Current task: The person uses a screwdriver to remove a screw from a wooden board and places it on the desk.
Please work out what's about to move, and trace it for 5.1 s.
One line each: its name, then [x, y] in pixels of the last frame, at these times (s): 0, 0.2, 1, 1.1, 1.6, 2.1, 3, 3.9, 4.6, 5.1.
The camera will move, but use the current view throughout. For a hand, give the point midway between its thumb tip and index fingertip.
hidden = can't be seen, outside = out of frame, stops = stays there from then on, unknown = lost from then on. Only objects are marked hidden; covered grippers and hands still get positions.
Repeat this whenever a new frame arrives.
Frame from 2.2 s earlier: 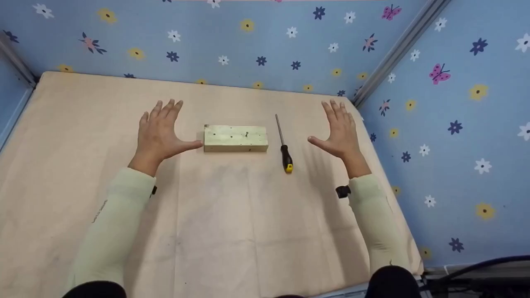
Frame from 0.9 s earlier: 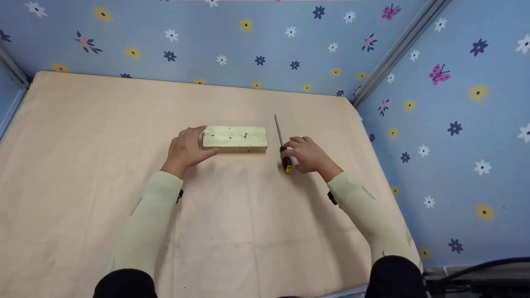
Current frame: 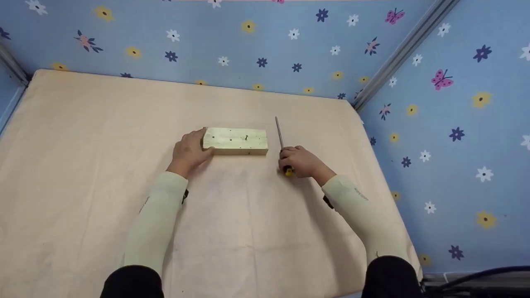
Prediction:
black and yellow screwdriver: [283, 151] [283, 151] [281, 145] [281, 144] [290, 130] [296, 117] [269, 114] [268, 115] [265, 113] [263, 107]
right hand: [280, 165] [279, 166] [276, 157] [278, 154] [287, 132] [298, 108] [275, 99] [271, 100] [266, 94] [264, 82]

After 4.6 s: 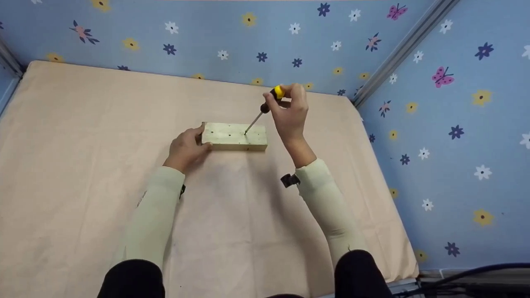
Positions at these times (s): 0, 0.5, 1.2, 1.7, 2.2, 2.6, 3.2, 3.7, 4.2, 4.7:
black and yellow screwdriver: [265, 108] [264, 102] [262, 100] stops
right hand: [266, 89] [265, 77] [265, 77] [263, 77] stops

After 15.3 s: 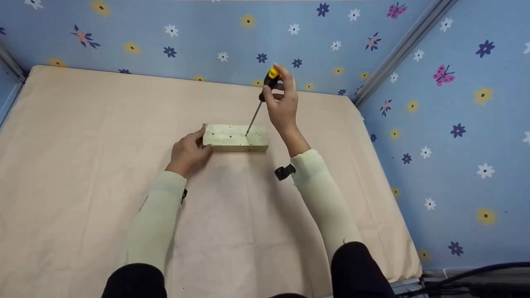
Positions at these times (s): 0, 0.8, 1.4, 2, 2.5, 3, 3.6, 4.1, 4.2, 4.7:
black and yellow screwdriver: [263, 98] [260, 99] [261, 96] [262, 96] [264, 98] [268, 99] [281, 99] [293, 102] [295, 103] [306, 110]
right hand: [263, 73] [258, 74] [263, 69] [263, 70] [265, 70] [268, 69] [280, 66] [290, 70] [292, 71] [302, 79]

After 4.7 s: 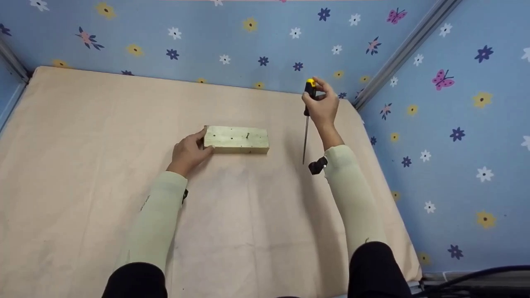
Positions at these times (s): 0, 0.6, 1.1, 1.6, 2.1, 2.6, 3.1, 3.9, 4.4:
black and yellow screwdriver: [307, 113] [310, 123] [312, 131] [311, 140] [310, 149] [307, 156] stops
right hand: [303, 82] [303, 94] [304, 104] [304, 114] [300, 126] [296, 133] [294, 135] [277, 124] [261, 131]

